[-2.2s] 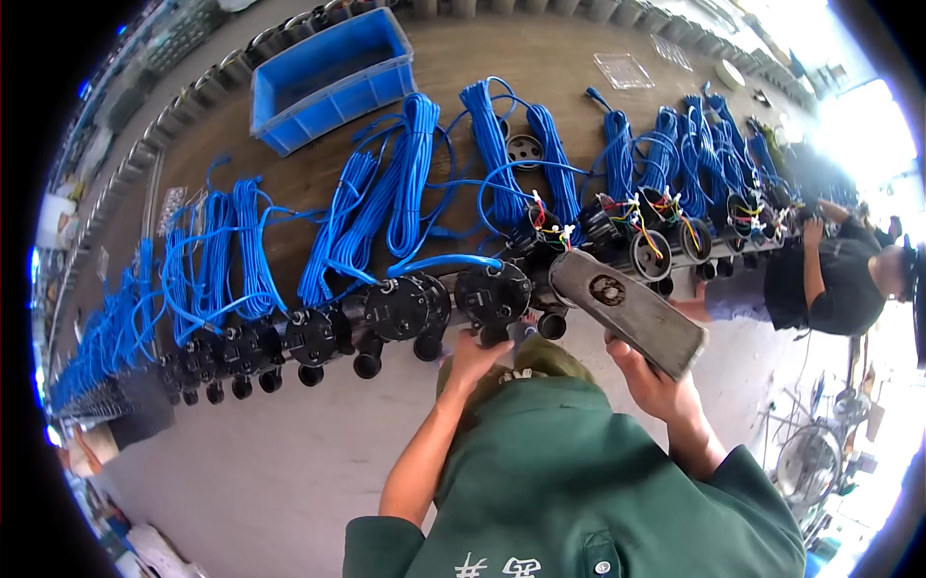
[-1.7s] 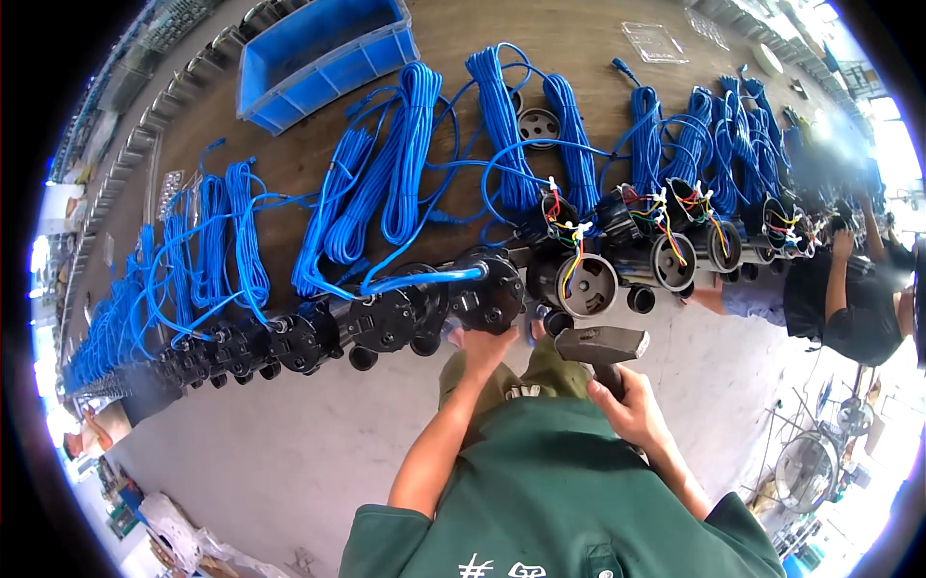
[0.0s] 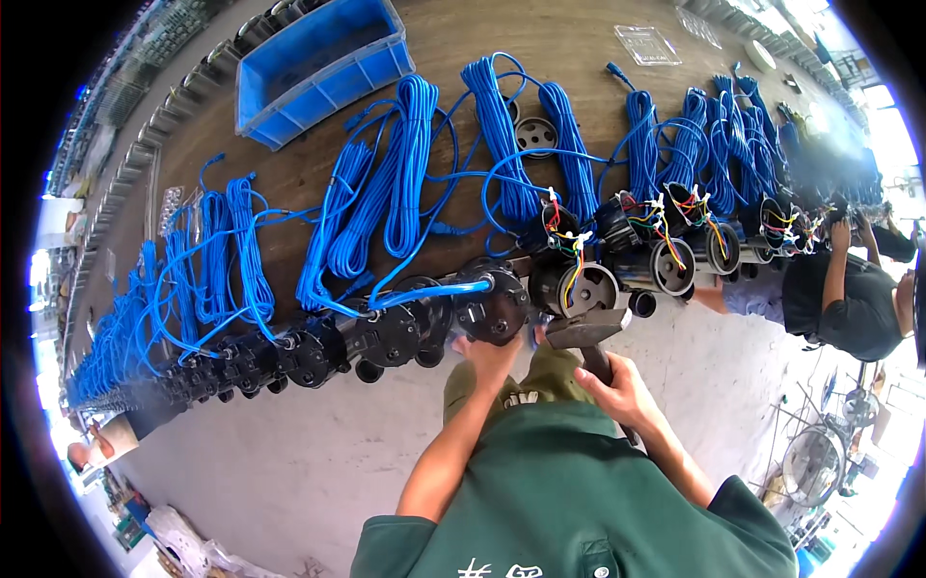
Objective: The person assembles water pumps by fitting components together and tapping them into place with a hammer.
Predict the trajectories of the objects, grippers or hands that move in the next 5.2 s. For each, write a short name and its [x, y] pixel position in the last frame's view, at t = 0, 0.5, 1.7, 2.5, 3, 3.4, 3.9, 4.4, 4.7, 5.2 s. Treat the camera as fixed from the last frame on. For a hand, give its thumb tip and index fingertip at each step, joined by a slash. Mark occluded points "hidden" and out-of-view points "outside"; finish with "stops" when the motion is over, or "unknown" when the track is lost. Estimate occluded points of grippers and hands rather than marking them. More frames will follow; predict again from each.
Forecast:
steel hammer: [589, 335] [577, 326] [618, 314] [544, 366] [574, 396] [581, 379] [677, 305] [696, 250] [721, 244] [732, 246]
black pump cap with blue cable: [558, 228] [558, 228] [558, 228] [558, 228] [558, 228] [558, 228] [558, 228] [516, 231] [506, 212] [582, 223]
left hand: [516, 337]/[501, 316] [511, 337]/[496, 317] [514, 341]/[499, 328] [516, 340]/[502, 320] [505, 353]/[492, 346] [481, 361]/[470, 355] [586, 349]/[585, 339] [513, 226]/[496, 235] [500, 213]/[498, 213] [578, 251]/[561, 211]
right hand: [577, 371]/[587, 376] [575, 350]/[582, 369] [602, 348]/[611, 364] [564, 379]/[571, 363] [581, 398]/[588, 385] [590, 383]/[594, 373] [692, 320]/[710, 314] [722, 275]/[736, 260] [721, 271]/[728, 254] [597, 182]/[570, 206]

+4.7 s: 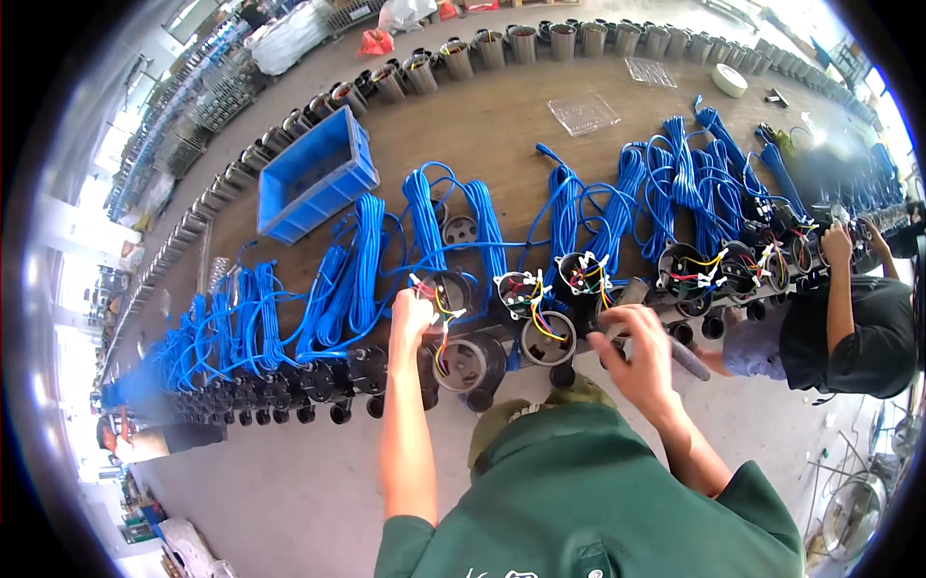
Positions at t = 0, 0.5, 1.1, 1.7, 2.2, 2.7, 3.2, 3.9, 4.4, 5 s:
steel hammer: [625, 306] [639, 307] [639, 307] [639, 307] [639, 307] [639, 307] [639, 307] [656, 308] [572, 390] [542, 400]
black pump cap with blue cable: [446, 295] [465, 304] [495, 316] [510, 331] [519, 322] [509, 332] [478, 349] [471, 362] stops
left hand: [429, 297]/[432, 297] [443, 326]/[428, 295] [472, 352]/[487, 343] [492, 353]/[463, 325] [494, 353]/[441, 329] [489, 365]/[456, 332] [466, 353]/[455, 322] [468, 359]/[459, 334] [469, 365]/[464, 337] [470, 367]/[465, 340]
right hand: [595, 336]/[610, 317] [452, 270]/[441, 291] [460, 277]/[459, 288] [480, 292]/[477, 303] [501, 282]/[499, 292] [496, 289]/[495, 297] [459, 338]/[457, 330] [665, 335]/[677, 322] [549, 414]/[559, 415] [494, 411]/[512, 398]

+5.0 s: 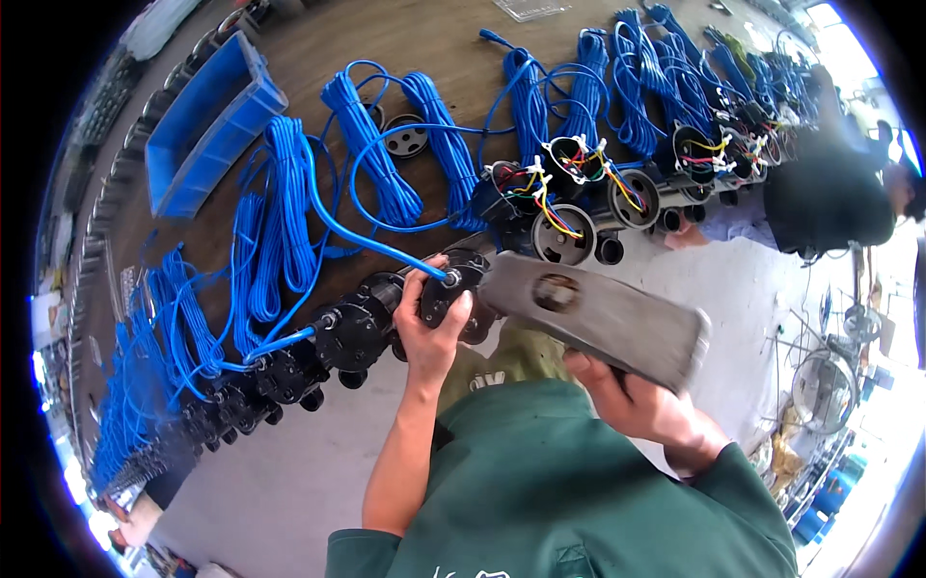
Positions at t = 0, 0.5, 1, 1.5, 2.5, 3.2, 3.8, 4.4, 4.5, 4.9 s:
steel hammer: [596, 321] [590, 344] [583, 274] [461, 307] [572, 300] [543, 290] [563, 289] [565, 294] [565, 293] [568, 274]
black pump cap with blue cable: [453, 293] [357, 402] [367, 399] [377, 399] [455, 296] [449, 297] [449, 281] stops
left hand: [467, 299]/[447, 267] [510, 328]/[442, 255] [507, 302]/[440, 262] [505, 309]/[433, 259] [498, 318]/[482, 304] [489, 315]/[474, 302] [494, 309]/[475, 293] [492, 337]/[478, 331] [484, 345]/[473, 343] [478, 348]/[470, 348]
right hand: [550, 351]/[565, 328] [532, 369]/[529, 337] [558, 323]/[562, 304] [481, 346]/[508, 328] [569, 327]/[588, 346] [545, 319]/[559, 343] [558, 320]/[574, 339] [560, 336]/[580, 343] [560, 337]/[581, 342] [561, 320]/[577, 327]

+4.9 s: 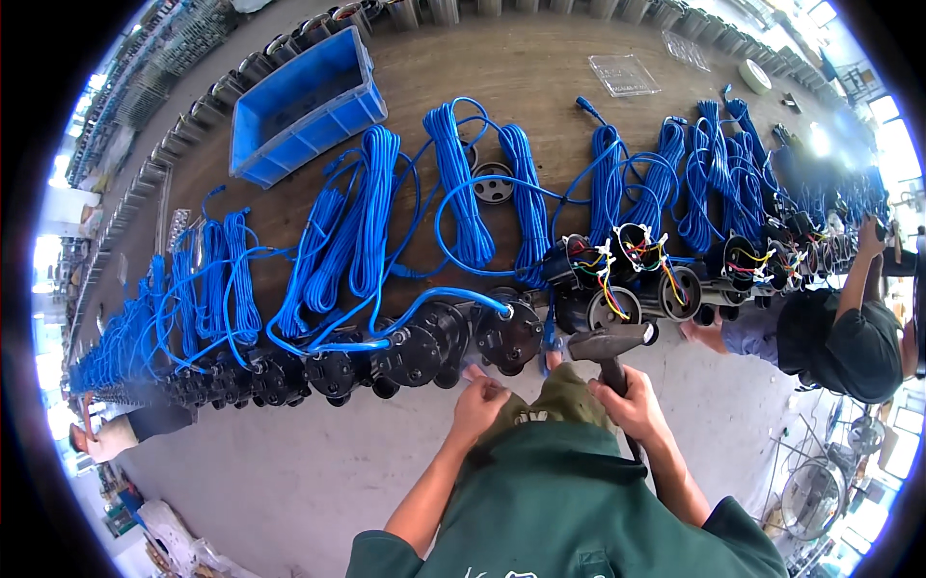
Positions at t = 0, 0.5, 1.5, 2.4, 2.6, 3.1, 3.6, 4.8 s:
steel hammer: [609, 347] [691, 333] [692, 296] stops
black pump cap with blue cable: [572, 264] [572, 264] [619, 256] [633, 269] [633, 271] [644, 276] [628, 296] [590, 321]
left hand: [507, 392]/[500, 390] [568, 401]/[572, 395] [622, 267]/[634, 228] [634, 307]/[620, 282] [629, 302]/[613, 286] [625, 317]/[586, 286] [629, 335]/[573, 287] [608, 345]/[591, 334]
right hand: [593, 385]/[604, 394] [672, 360]/[676, 366] [620, 213]/[607, 231] [640, 229]/[615, 228] [632, 209]/[616, 222] [638, 201]/[627, 217] [627, 227]/[620, 238] [585, 309]/[576, 300]

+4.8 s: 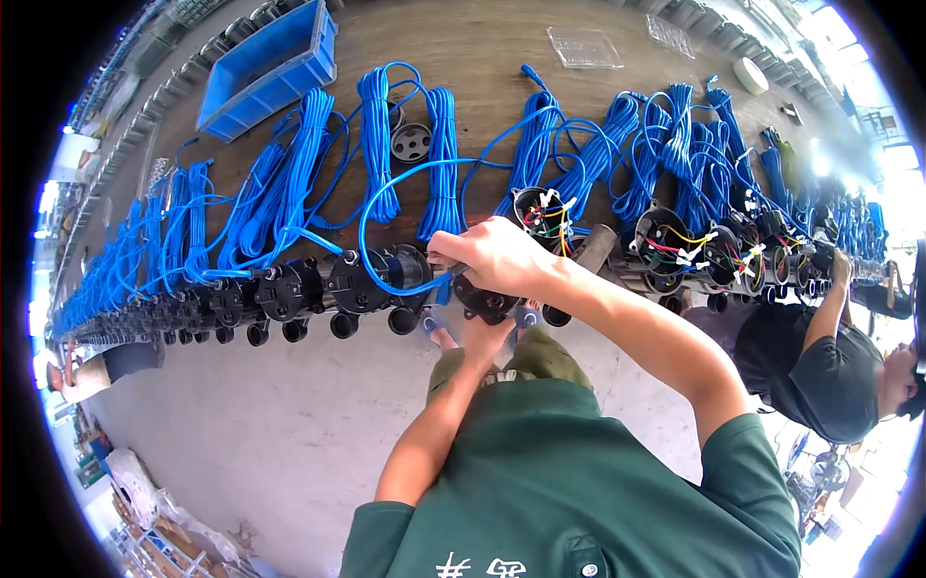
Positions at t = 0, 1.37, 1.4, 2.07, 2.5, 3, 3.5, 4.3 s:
steel hammer: [592, 260] [592, 260] [592, 260] [585, 246] [527, 260] [590, 293] [652, 260] [601, 313]
left hand: [517, 320]/[504, 306] [485, 294]/[476, 246] [484, 294]/[477, 246] [506, 289]/[478, 237] [520, 309]/[480, 243] [521, 313]/[484, 245] [510, 316]/[462, 260] [499, 317]/[493, 313]
right hand: [454, 267]/[439, 254] [622, 308]/[638, 285] [622, 307]/[638, 287] [590, 319]/[599, 325] [544, 330]/[566, 335] [549, 360]/[551, 346] [618, 332]/[619, 353] [596, 353]/[600, 387]

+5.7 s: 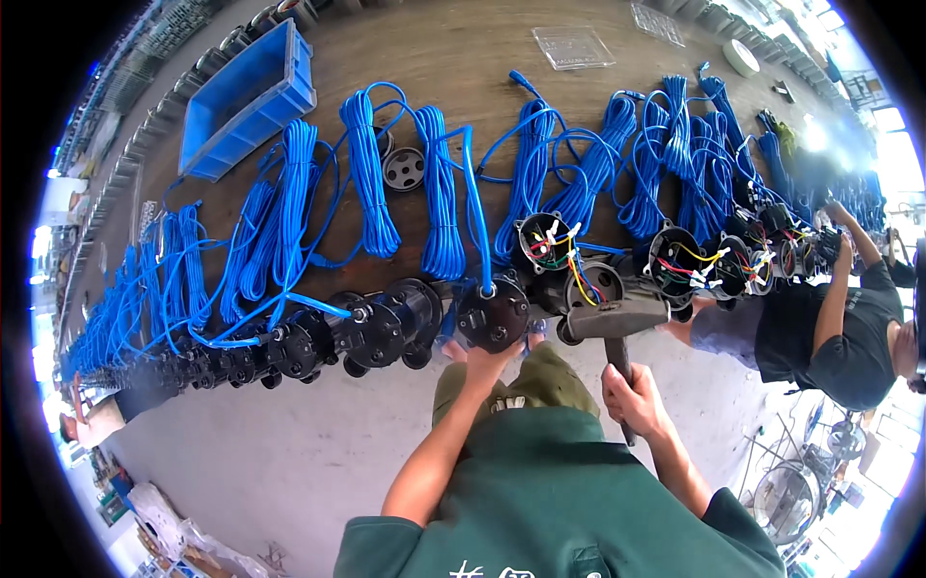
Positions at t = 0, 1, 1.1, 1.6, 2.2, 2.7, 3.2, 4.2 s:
steel hammer: [616, 321] [577, 340] [599, 338] [598, 335] [595, 333] [596, 329] [592, 321] [546, 393]
black pump cap with blue cable: [492, 315] [489, 317] [490, 303] [492, 312] [487, 313] [493, 311] [491, 308] [487, 286]
left hand: [519, 345]/[507, 335] [520, 327]/[501, 314] [524, 331]/[503, 324] [522, 346]/[498, 317] [505, 352]/[492, 340] [498, 325]/[485, 311] [499, 324]/[490, 323] [514, 333]/[502, 335]
right hand: [605, 369]/[615, 396] [585, 381]/[594, 406] [596, 383]/[606, 408] [592, 380]/[602, 406] [589, 381]/[602, 404] [589, 379]/[605, 400] [589, 372]/[607, 392] [564, 386]/[576, 381]

